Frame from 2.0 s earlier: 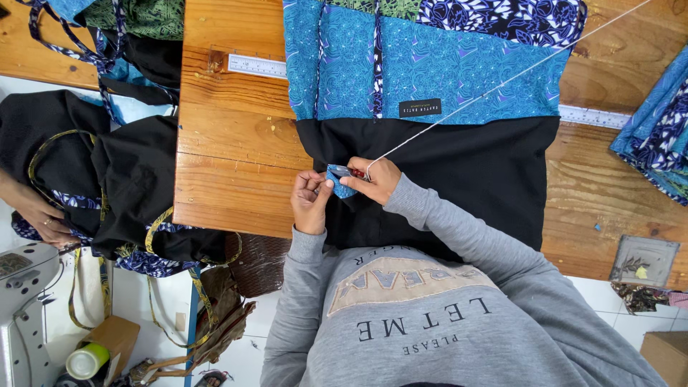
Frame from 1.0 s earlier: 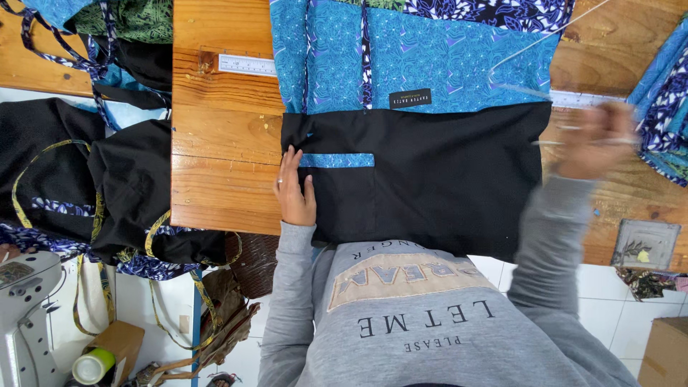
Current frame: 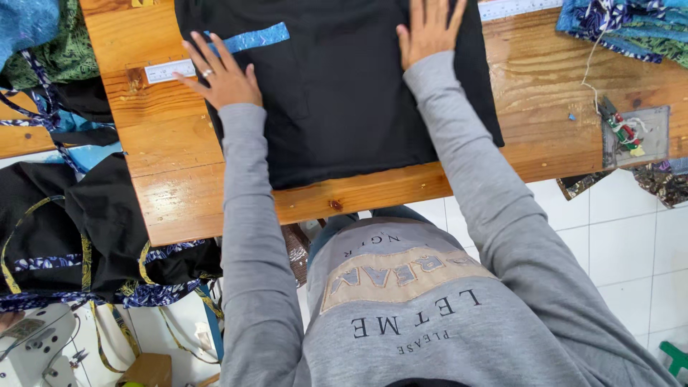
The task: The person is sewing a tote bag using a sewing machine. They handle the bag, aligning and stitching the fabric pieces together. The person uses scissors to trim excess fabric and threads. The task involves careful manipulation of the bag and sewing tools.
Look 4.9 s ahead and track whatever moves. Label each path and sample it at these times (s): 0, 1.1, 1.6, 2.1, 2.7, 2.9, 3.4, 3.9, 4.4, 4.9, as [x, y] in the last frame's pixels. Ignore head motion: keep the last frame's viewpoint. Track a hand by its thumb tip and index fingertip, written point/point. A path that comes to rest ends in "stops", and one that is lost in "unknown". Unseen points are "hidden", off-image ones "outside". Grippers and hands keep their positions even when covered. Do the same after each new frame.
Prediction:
patchwork tote bag with black lining: [339, 48] [353, 105] [357, 101] [360, 88] [361, 95] [358, 92] [361, 83] [362, 84] [361, 76] [362, 76]
left hand: [262, 64]/[221, 27] [285, 259]/[283, 251] [278, 158]/[269, 132] [263, 141]/[250, 116] [315, 163]/[314, 165] [315, 161]/[315, 164] [316, 158]/[315, 161] stops
right hand: [393, 37]/outside [486, 179]/[505, 160] [433, 105]/[449, 73] [302, 113]/[313, 119] [311, 111]/[312, 88] [323, 157]/[322, 151] [326, 157]/[326, 152] [326, 154]/[325, 150] [330, 139]/[327, 134] [327, 153]/[320, 150]

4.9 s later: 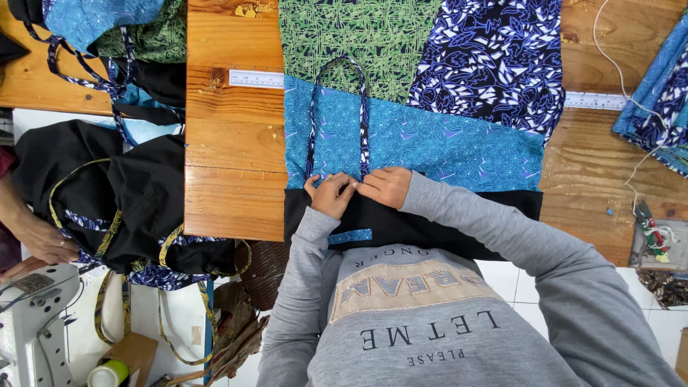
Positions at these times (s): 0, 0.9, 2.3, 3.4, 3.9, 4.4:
patchwork tote bag with black lining: [417, 129] [418, 128] [413, 150] [453, 162] stops
thread snips on a white string: [650, 228] [650, 228] [632, 230] [449, 247] [456, 245] [456, 246]
left hand: [355, 185]/[354, 189] [353, 186]/[353, 190] [349, 185]/[360, 183] [412, 239]/[411, 235] [415, 244]/[413, 240] [418, 246]/[416, 243]
right hand: [368, 190]/[363, 187] [366, 191]/[364, 187] [656, 234]/[672, 233] [444, 264]/[464, 249] [456, 262]/[480, 251] [455, 261]/[479, 251]

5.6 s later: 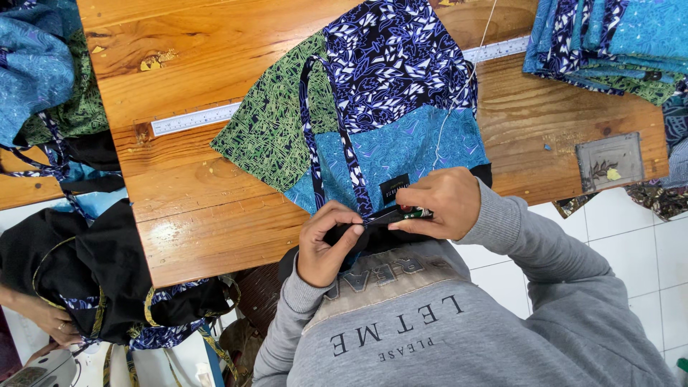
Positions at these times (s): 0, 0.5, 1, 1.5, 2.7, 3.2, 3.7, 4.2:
thread snips on a white string: [398, 215] [407, 198] [396, 205] [395, 213] hidden [417, 197] [397, 187] [379, 178]
right hand: [396, 231]/[413, 211] [403, 221]/[407, 207] [396, 220]/[416, 202] [398, 228]/[419, 205] [390, 222]/[378, 216] [404, 190]/[389, 182] [380, 226]/[375, 219] [390, 199]/[384, 170]

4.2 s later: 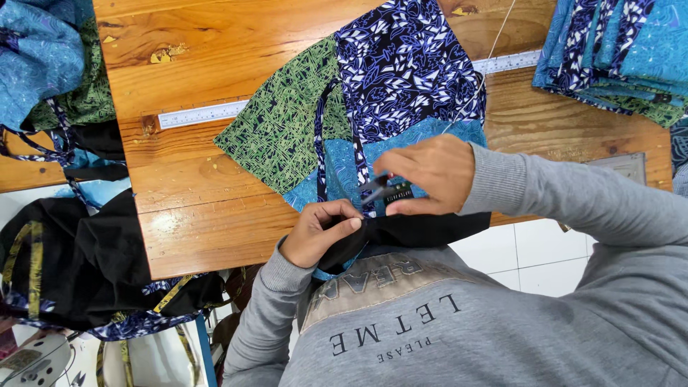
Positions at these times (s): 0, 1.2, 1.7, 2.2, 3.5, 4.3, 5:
patchwork tote bag with black lining: [371, 143] [364, 149] [355, 142] [358, 128] [354, 108] [356, 115] [362, 114]
thread snips on a white string: [385, 185] [635, 182] [571, 128] stops
left hand: [357, 224]/[360, 227] [221, 211]/[215, 201] [252, 188]/[247, 178] [236, 169]/[239, 160] [261, 98]/[248, 38] [245, 90]/[256, 109] outside
right hand: [393, 205]/[390, 176] [612, 182]/[640, 183] [451, 166]/[463, 173] [367, 158]/[366, 160] [373, 26]/[360, 43] outside [352, 13]/[339, 39]

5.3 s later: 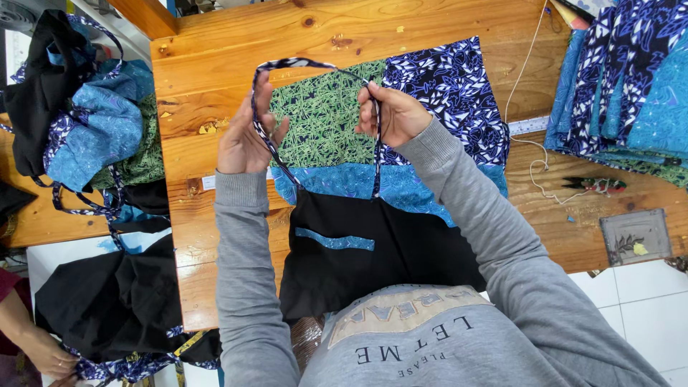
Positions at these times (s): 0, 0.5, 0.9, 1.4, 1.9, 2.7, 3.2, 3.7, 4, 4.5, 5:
patchwork tote bag with black lining: [389, 177] [386, 183] [385, 190] [380, 197] [396, 198] [397, 194] [396, 195] [395, 196] [395, 200] stops
left hand: [244, 110]/[258, 83] [288, 212]/[291, 204] [311, 199]/[312, 194] [244, 229]/[250, 230] [356, 271]/[344, 237] [357, 272]/[346, 226] [334, 244]/[343, 226] [342, 253]/[336, 219] [361, 259]/[355, 223] [385, 263]/[382, 259] [387, 269]/[386, 264]
right hand: [375, 83]/[359, 97] [489, 208]/[485, 206] [490, 231]/[494, 221] [521, 189]/[523, 194] [367, 264]/[366, 250] [409, 252]/[415, 246] [406, 249]/[411, 243] [402, 231]/[394, 217] [376, 268]/[370, 247] [397, 256]/[396, 252] [571, 191]/[581, 171]

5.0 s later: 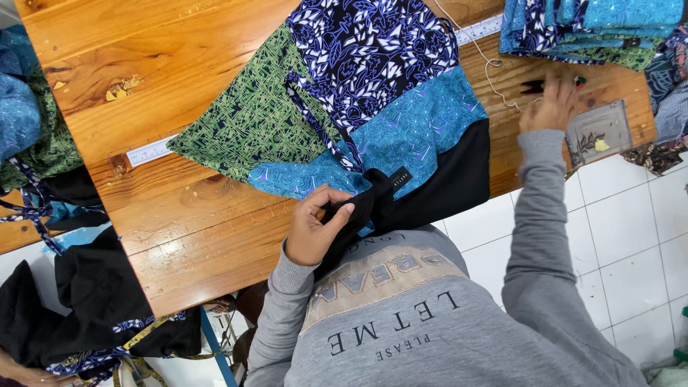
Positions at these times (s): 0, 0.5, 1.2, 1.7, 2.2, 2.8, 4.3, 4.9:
patchwork tote bag with black lining: [349, 131] [348, 132] [351, 132] [350, 132] [348, 129] [347, 130] [311, 146] [307, 136]
thread snips on a white string: [553, 84] [509, 121] [372, 196] [380, 200] [364, 196] [373, 189] [538, 116] [538, 116]
left hand: [350, 207]/[348, 203] [348, 209]/[349, 206] [349, 213]/[349, 210] [351, 211]/[350, 207] [349, 207]/[343, 205] [353, 210]/[352, 206] [204, 211]/[205, 210] [213, 189]/[201, 184]
right hand: [533, 94]/[542, 68] [512, 118]/[500, 113] [375, 208]/[385, 189] [371, 210]/[371, 192] [365, 209]/[359, 197] [380, 204]/[382, 182] [433, 127]/[435, 123] [483, 97]/[486, 87]

